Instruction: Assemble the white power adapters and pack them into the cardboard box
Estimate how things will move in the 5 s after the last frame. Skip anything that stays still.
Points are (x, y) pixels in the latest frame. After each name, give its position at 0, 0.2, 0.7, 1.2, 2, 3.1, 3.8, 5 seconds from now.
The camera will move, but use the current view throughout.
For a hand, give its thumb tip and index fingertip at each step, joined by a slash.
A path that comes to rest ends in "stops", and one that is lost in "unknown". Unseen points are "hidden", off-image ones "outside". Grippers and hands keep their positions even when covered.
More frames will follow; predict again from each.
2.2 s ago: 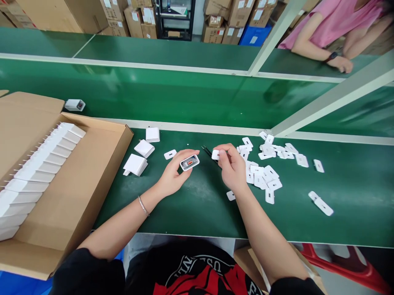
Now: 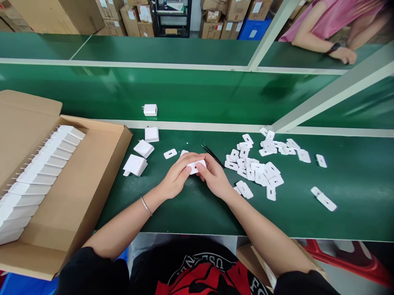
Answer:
white power adapter: (196, 167) (195, 168) (195, 167) (196, 165) (196, 166) (193, 169) (194, 165) (96, 133)
left hand: (190, 166)/(205, 159) (186, 163)/(202, 157) (194, 167)/(202, 158) (190, 163)/(203, 158) (192, 163)/(201, 159) (192, 167)/(200, 164) (183, 159)/(196, 155) (105, 136)/(97, 126)
right hand: (195, 164)/(194, 162) (195, 165)/(195, 161) (201, 160)/(194, 159) (202, 159)/(195, 159) (200, 159)/(194, 161) (198, 163)/(193, 162) (191, 172)/(194, 160) (203, 163)/(209, 145)

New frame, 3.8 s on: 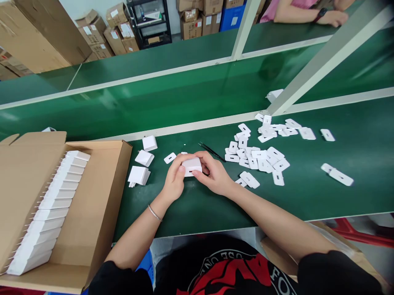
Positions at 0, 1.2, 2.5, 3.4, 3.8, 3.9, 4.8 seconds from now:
white power adapter: (191, 166) (100, 152) (81, 150) stops
white power adapter: (49, 129) (49, 129) (49, 129) (49, 129) (49, 129) (49, 129) (236, 112)
left hand: (178, 162)/(192, 156) (107, 154)/(99, 147) (88, 148)/(55, 151) (85, 148)/(63, 152) (94, 126)/(79, 123) (127, 121)/(116, 111) (198, 126)/(195, 111)
right hand: (190, 173)/(191, 161) (200, 162)/(203, 143) (197, 164)/(197, 150) (197, 161)/(195, 152) (213, 147)/(219, 137) (211, 149)/(214, 139) (216, 144)/(218, 141)

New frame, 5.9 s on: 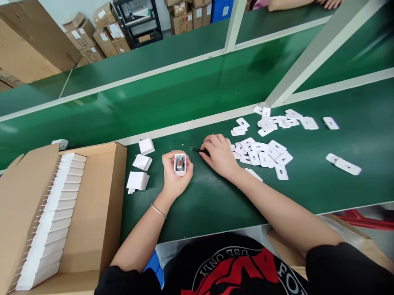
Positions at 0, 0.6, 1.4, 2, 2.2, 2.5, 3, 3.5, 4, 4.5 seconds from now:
black tweezers: (199, 151) (225, 145) (222, 169) (220, 168) (220, 169) (222, 167) (225, 162) (231, 163) (229, 149) (228, 152)
white power adapter: (180, 164) (186, 167) (189, 165) (189, 166) (189, 166) (189, 166) (190, 165) (193, 168) (194, 167) (196, 167)
left hand: (193, 164)/(181, 158) (195, 169)/(190, 157) (194, 167)/(192, 155) (194, 168)/(191, 155) (194, 168)/(191, 155) (194, 168)/(191, 155) (195, 167)/(194, 154) (199, 171)/(199, 157) (203, 173)/(195, 161) (203, 173)/(197, 162)
right hand: (202, 151)/(202, 150) (218, 137)/(220, 134) (204, 167)/(200, 165) (203, 167)/(198, 165) (202, 167)/(198, 165) (203, 167)/(199, 163) (207, 164)/(203, 160) (211, 165)/(208, 161) (215, 155)/(211, 154) (213, 155)/(210, 156)

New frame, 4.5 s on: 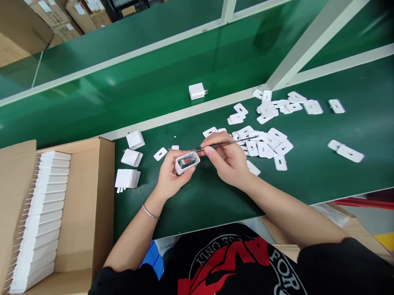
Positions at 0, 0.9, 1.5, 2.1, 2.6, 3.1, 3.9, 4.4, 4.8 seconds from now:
black tweezers: (223, 144) (226, 150) (228, 149) (226, 153) (224, 155) (226, 153) (229, 158) (223, 164) (221, 164)
right hand: (206, 150)/(202, 150) (206, 156)/(202, 157) (207, 155)/(203, 152) (204, 157)/(200, 156) (203, 158)/(199, 157) (204, 157)/(200, 157) (204, 161)/(203, 159) (198, 163)/(199, 163) (197, 165)/(198, 164)

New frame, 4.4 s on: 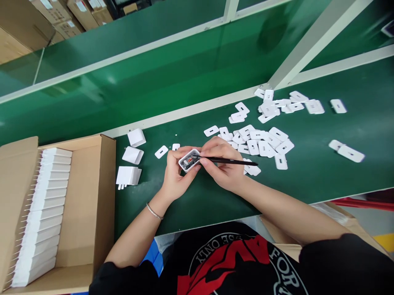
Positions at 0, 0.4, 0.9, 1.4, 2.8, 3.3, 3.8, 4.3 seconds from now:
black tweezers: (225, 161) (223, 161) (225, 158) (227, 156) (187, 134) stops
white power adapter: (190, 160) (189, 160) (190, 161) (191, 162) (172, 149) (191, 160) (191, 163) (184, 156)
white slotted cover plate: (211, 130) (211, 130) (211, 130) (211, 130) (212, 136) (191, 159) (192, 163) (183, 156)
left hand: (200, 167)/(190, 158) (200, 167)/(189, 158) (200, 167)/(190, 158) (201, 168)/(190, 158) (171, 149)/(173, 143) (180, 156)/(195, 153) (190, 159)/(194, 157) (179, 159)/(187, 149)
right hand: (200, 160)/(200, 160) (198, 162)/(199, 161) (201, 159)/(201, 161) (204, 158)/(205, 160) (206, 136)/(209, 133) (183, 163)/(186, 155) (183, 164)/(187, 160) (195, 147)/(188, 147)

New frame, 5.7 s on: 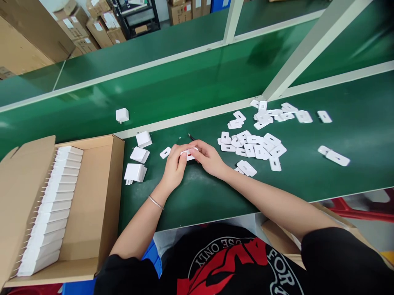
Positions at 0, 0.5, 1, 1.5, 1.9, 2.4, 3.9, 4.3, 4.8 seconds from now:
white power adapter: (190, 154) (189, 149) (191, 149) (197, 146) (189, 162) (187, 156) hidden (47, 266) (47, 266)
white slotted cover plate: (190, 155) (190, 151) (193, 150) (201, 148) (191, 166) (187, 166) hidden (34, 274) (34, 274)
white power adapter: (122, 116) (122, 116) (153, 105) (176, 136) (174, 137) (174, 137) (174, 137) (174, 137) (180, 140)
white slotted cover plate: (174, 151) (174, 151) (174, 151) (174, 151) (174, 151) (174, 151) (174, 151) (188, 155) (188, 149)
left hand: (186, 153)/(194, 148) (165, 137)/(168, 134) (162, 109)/(158, 101) (181, 142)/(179, 131) (190, 157)/(195, 151) (173, 152)/(185, 142) (67, 230)/(56, 230) (179, 147)/(170, 140) (191, 145)/(181, 129)
right hand: (188, 149)/(187, 150) (197, 143)/(190, 149) (200, 141)/(191, 148) (205, 137)/(195, 145) (192, 152)/(188, 153) (191, 159)/(187, 147) (180, 168)/(177, 155) (184, 165)/(187, 156) (193, 152)/(190, 145)

